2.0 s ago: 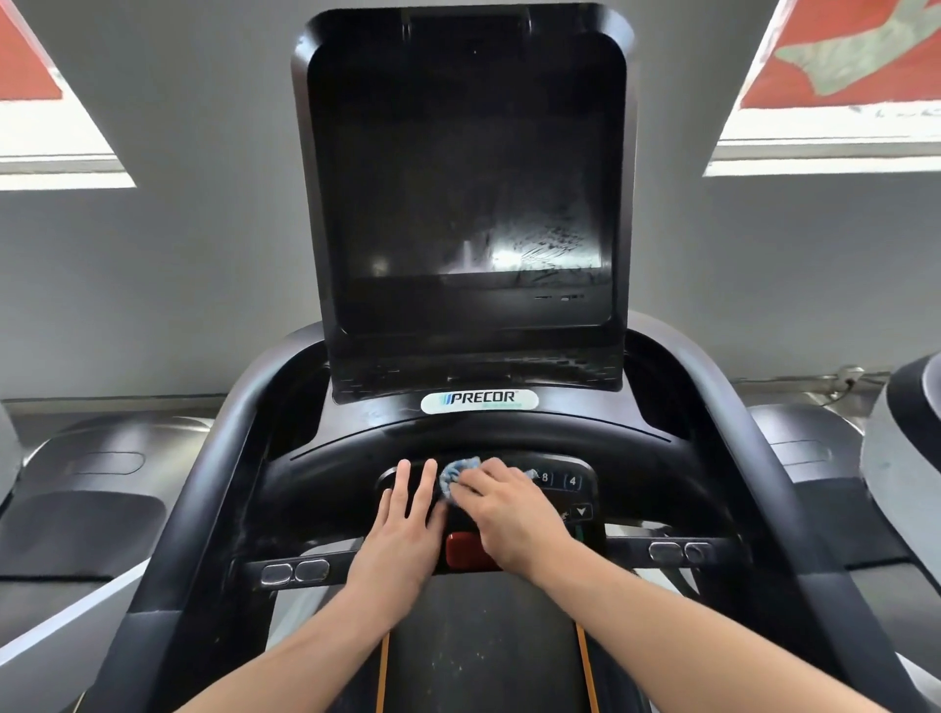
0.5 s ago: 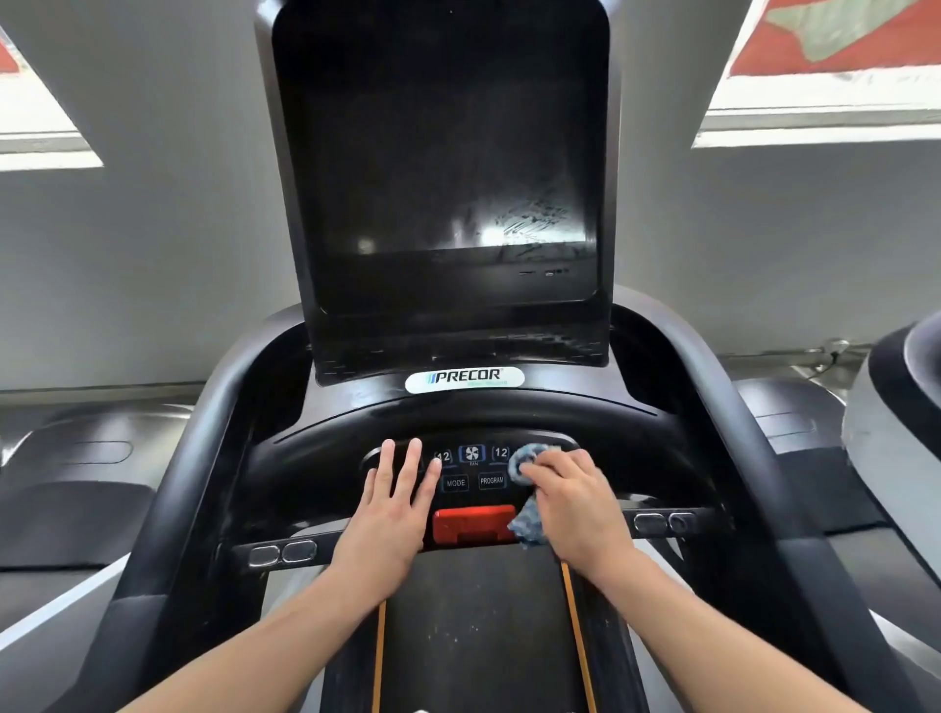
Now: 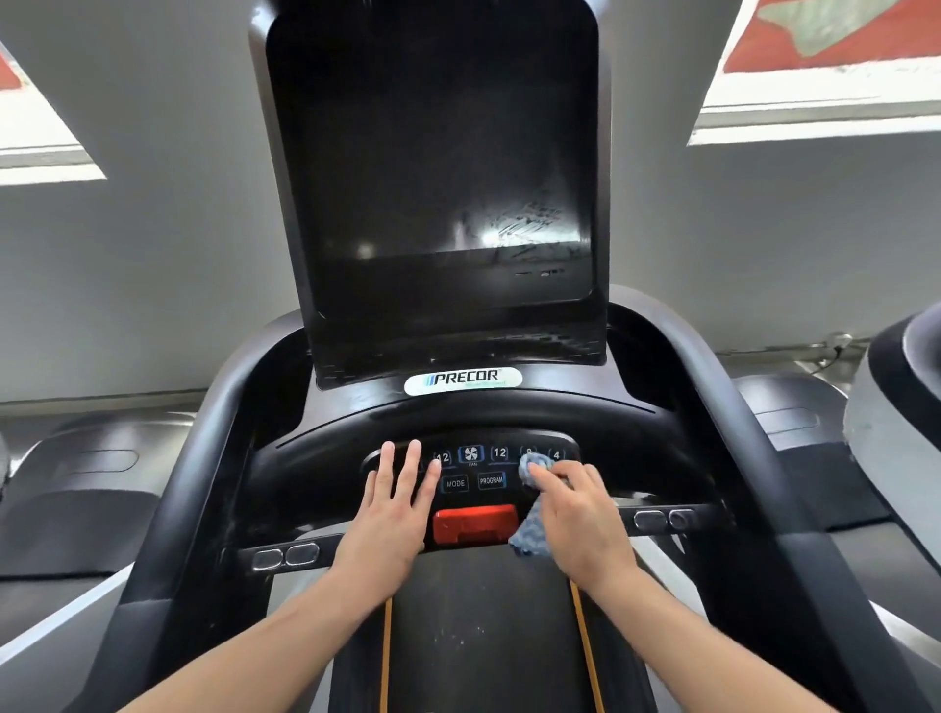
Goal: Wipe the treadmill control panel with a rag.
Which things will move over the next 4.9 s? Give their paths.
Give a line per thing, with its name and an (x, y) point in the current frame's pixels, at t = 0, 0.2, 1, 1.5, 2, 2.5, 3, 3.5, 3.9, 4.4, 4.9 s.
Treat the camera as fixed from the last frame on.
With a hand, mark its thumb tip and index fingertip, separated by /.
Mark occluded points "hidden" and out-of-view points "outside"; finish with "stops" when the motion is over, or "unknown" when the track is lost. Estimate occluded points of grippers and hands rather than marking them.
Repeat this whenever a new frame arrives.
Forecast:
blue patterned rag: (532, 504) (529, 552) (395, 572) (366, 519) (426, 556) (494, 542) (502, 521) (484, 532) (432, 529) (302, 541) (247, 535)
left hand: (403, 558)/(423, 467) (410, 548)/(426, 461) (393, 595)/(384, 590) (375, 548)/(371, 527) (434, 567)/(427, 556) (511, 550)/(502, 537) (502, 552)/(497, 517) (458, 618)/(435, 560) (401, 581)/(375, 521) (258, 607)/(251, 555) (222, 635)/(203, 583)
right hand: (559, 519)/(538, 481) (536, 563)/(519, 554) (403, 567)/(390, 555) (444, 613)/(430, 609) (493, 612)/(484, 616) (520, 567)/(520, 570) (516, 543)/(514, 519) (507, 553)/(502, 556) (474, 571)/(456, 570) (334, 567)/(310, 558) (248, 584)/(242, 559)

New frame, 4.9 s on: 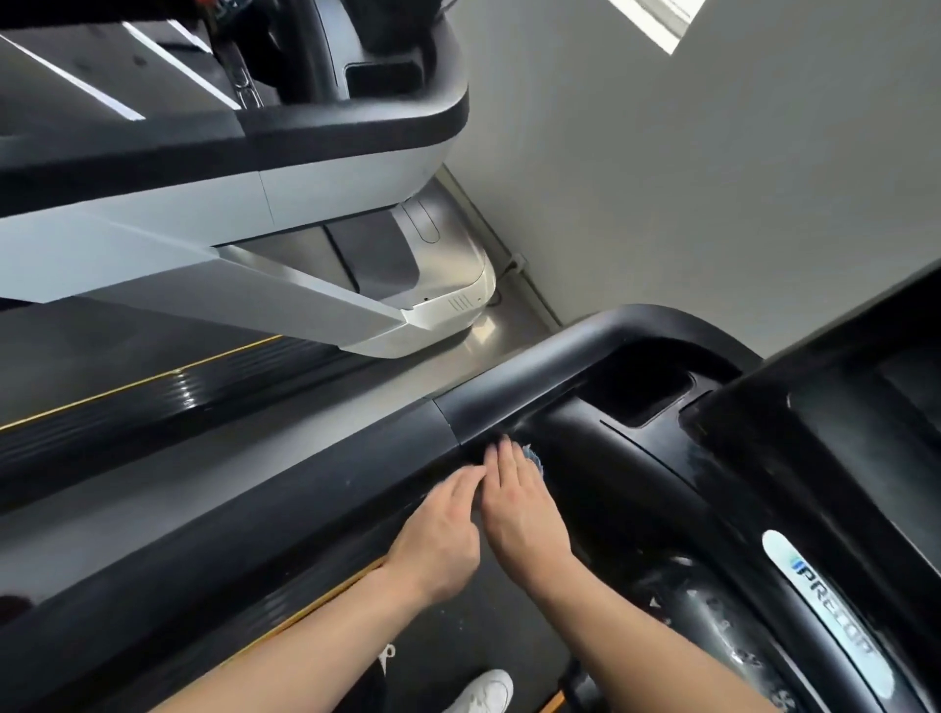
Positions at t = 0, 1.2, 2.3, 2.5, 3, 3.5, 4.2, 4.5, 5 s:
blue patterned rag: (526, 462) (566, 487) (642, 510) (597, 481) (679, 513) (803, 636) outside outside (706, 602)
left hand: (460, 519)/(483, 463) (552, 517)/(517, 467) (563, 535)/(520, 472) (561, 535)/(519, 471) (556, 538)/(523, 472) (563, 544)/(526, 480) outside outside outside
right hand: (497, 499)/(500, 465) (609, 539)/(600, 534) (701, 559)/(650, 541) (619, 505)/(579, 484) (718, 573)/(669, 522) outside/(803, 642) outside outside (721, 614)/(718, 590)

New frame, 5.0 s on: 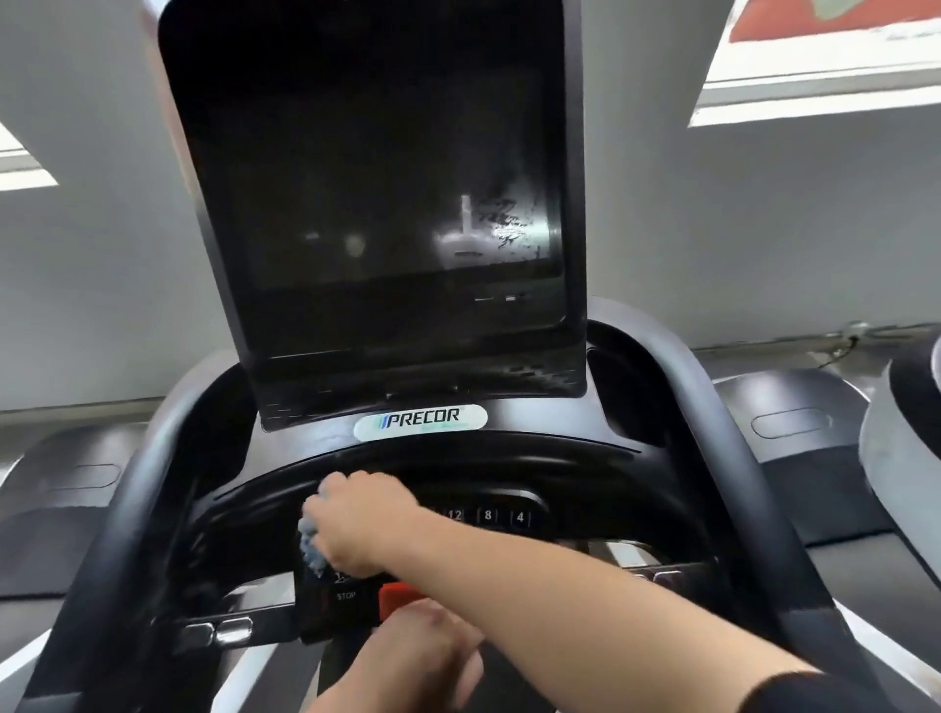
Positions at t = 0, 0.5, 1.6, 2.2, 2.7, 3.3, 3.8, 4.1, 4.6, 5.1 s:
blue patterned rag: (312, 540) (532, 502) (664, 552) (682, 557) (677, 573) (652, 508) (649, 535) (575, 538) (645, 495) (669, 512)
left hand: (430, 571)/(414, 570) (511, 636)/(513, 624) (595, 591)/(580, 541) (580, 583)/(575, 527) (576, 579)/(584, 523) (614, 483)/(646, 480) (653, 513)/(651, 514) (583, 532)/(578, 537) (628, 480)/(640, 484) (631, 549)/(627, 538)
right hand: (321, 536)/(323, 517) (543, 502)/(531, 496) (625, 596)/(635, 560) (665, 610)/(661, 561) (676, 594)/(674, 554) (641, 576)/(634, 557) (624, 576)/(673, 566) stops

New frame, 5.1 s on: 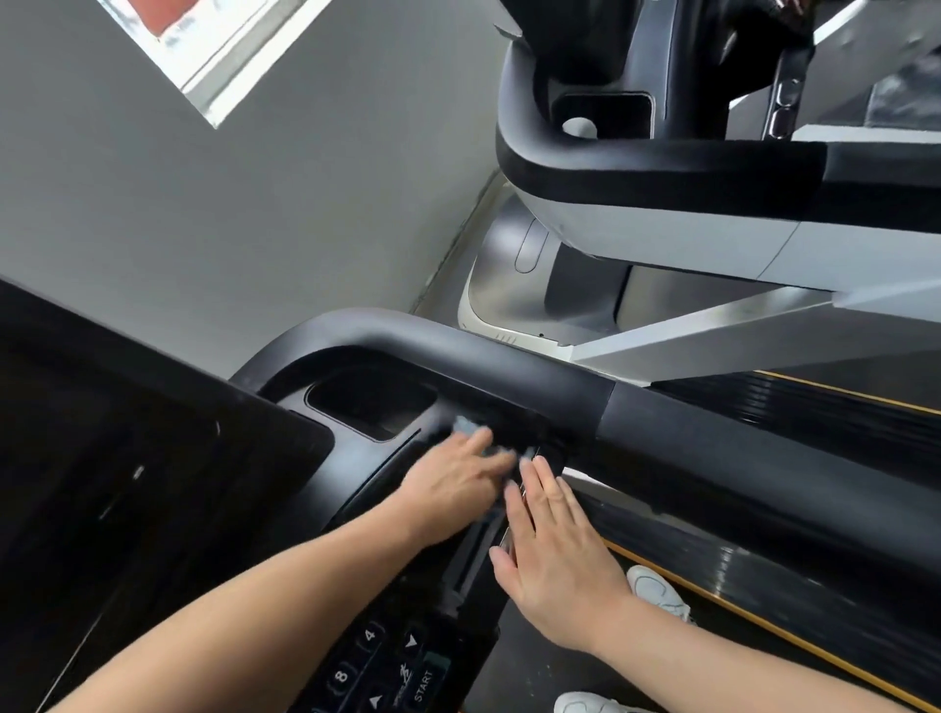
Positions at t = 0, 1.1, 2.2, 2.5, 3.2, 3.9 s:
blue patterned rag: (482, 442) (370, 544) (300, 569) (294, 579) (280, 548) (315, 622)
left hand: (489, 506)/(481, 498) (349, 559)/(358, 557) (275, 580)/(268, 590) (291, 565)/(261, 550) (248, 562)/(248, 548) (261, 632)/(267, 630)
right hand: (497, 548)/(519, 485) (502, 554)/(523, 500) (272, 545)/(279, 567) (241, 554)/(265, 565) (252, 514)/(251, 527) (299, 604)/(286, 587)

